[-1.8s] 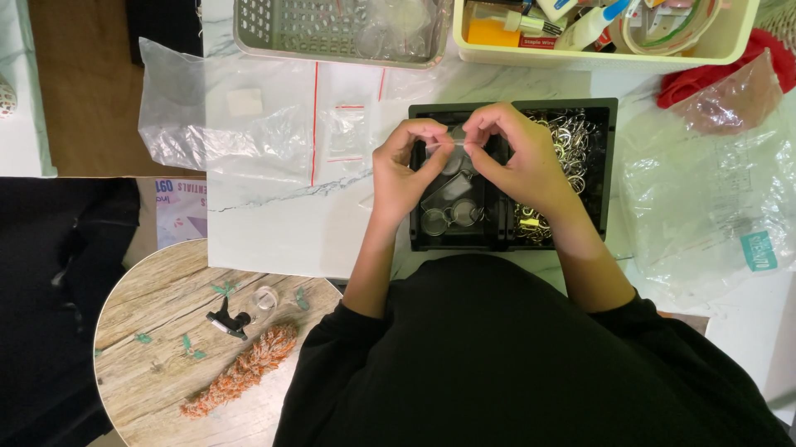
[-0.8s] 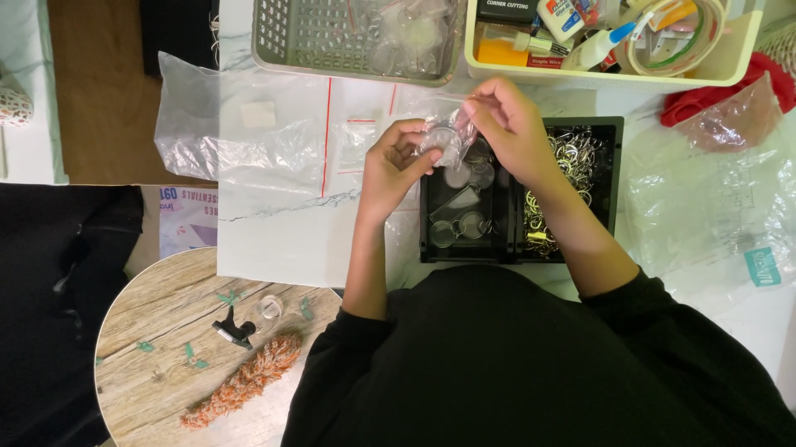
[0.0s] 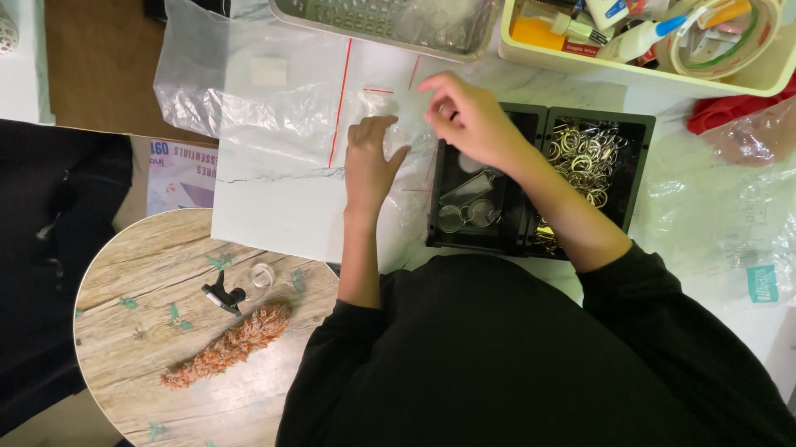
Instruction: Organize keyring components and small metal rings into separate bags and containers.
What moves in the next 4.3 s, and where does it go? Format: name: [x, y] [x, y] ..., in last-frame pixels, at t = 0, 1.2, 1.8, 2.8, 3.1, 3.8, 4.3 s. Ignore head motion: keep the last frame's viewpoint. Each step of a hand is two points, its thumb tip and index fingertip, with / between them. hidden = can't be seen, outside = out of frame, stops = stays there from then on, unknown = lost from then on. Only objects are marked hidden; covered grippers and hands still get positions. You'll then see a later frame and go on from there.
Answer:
small clear zip bag with red seal: [374, 112] [464, 115] [478, 122] [491, 146] [486, 151] [460, 136] [455, 142]
left hand: [406, 150]/[394, 119] [413, 115]/[420, 110] [436, 120]/[439, 109] [508, 180]/[509, 110] [501, 180]/[501, 120] [478, 162]/[468, 101] [455, 147]/[463, 103]
right hand: [427, 120]/[423, 90] [495, 106]/[480, 109] [506, 129]/[509, 132] [495, 142]/[504, 143] [492, 146]/[498, 152] [482, 158]/[475, 149] [477, 157]/[470, 145]

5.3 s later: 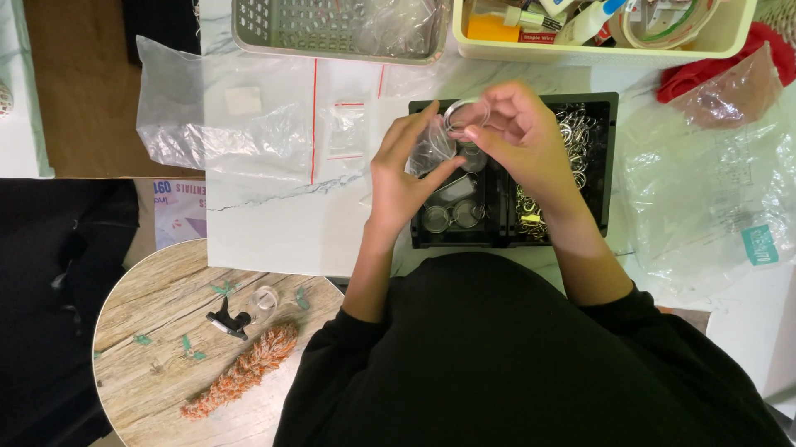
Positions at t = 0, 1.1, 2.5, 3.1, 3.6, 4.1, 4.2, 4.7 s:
small clear zip bag with red seal: [432, 147] [457, 137] [455, 139] [440, 142] [432, 126] [388, 24] stops
clear round plastic disc: [466, 119] [460, 133] [454, 142] [441, 144] [429, 140] hidden hidden hidden
left hand: [462, 160]/[435, 103] [471, 163]/[452, 102] [451, 144]/[443, 128] [434, 140]/[422, 124] [416, 133]/[412, 119] [383, 128]/[382, 117] [387, 133]/[383, 121] [397, 155]/[398, 136]
right hand: [472, 131]/[482, 107] [471, 128]/[477, 118] [465, 142]/[472, 124] [454, 146]/[464, 137] [456, 114]/[460, 117] [430, 52]/[449, 2] [431, 75]/[440, 20] [431, 126]/[423, 99]

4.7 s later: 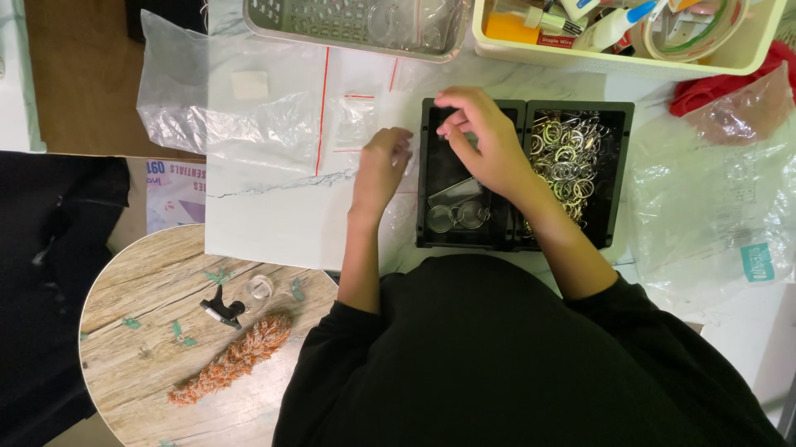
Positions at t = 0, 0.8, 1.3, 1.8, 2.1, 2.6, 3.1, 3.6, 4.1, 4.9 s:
small clear zip bag with red seal: hidden [439, 136] [458, 139] [464, 126] [479, 119] [480, 123] [478, 126] [477, 147] [461, 132] [449, 135]
left hand: [407, 155]/[410, 135] [421, 123]/[412, 113] [460, 143]/[452, 126] [461, 136]/[463, 112] [471, 144]/[458, 121] [473, 145]/[457, 128] [458, 143]/[462, 129] [488, 174]/[482, 119] [473, 151]/[462, 100] [461, 160]/[446, 105]
right hand: [447, 127]/[441, 100] [460, 137]/[456, 138] [472, 146]/[475, 141] [476, 147]/[475, 143] [472, 148]/[477, 139] [478, 142]/[485, 138] [481, 134]/[489, 132] [489, 143]/[497, 143] [480, 146]/[485, 138] [473, 145]/[469, 132]

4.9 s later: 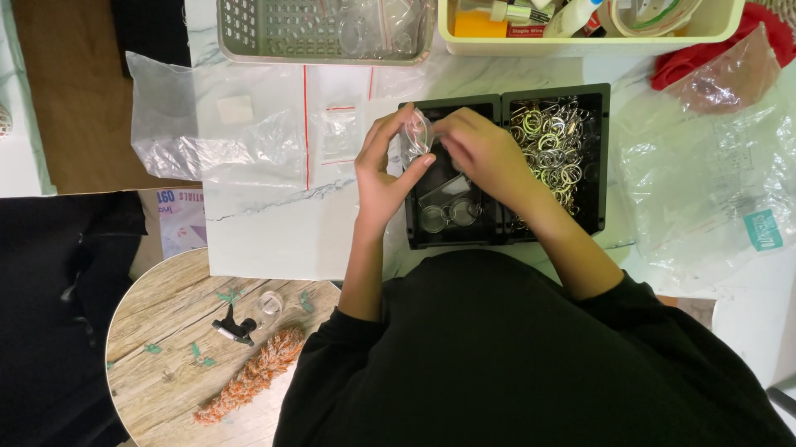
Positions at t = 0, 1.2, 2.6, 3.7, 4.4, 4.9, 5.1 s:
small clear zip bag with red seal: [417, 137] [429, 158] [442, 134] [449, 138] [442, 146] [417, 143] [413, 145]
clear round plastic disc: hidden [460, 133] [444, 130] [450, 135] [442, 141] [423, 159] [422, 162]
left hand: [432, 159]/[408, 107] [443, 181]/[435, 128] [451, 151]/[429, 105] [433, 150]/[426, 137] [439, 153]/[424, 138] [401, 134]/[393, 115] [414, 138]/[398, 105]
right hand: [443, 143]/[437, 131] [477, 129]/[477, 129] [449, 150]/[453, 101] [471, 147]/[488, 121] [451, 155]/[455, 130] [432, 156]/[432, 148] [429, 159]/[427, 148]

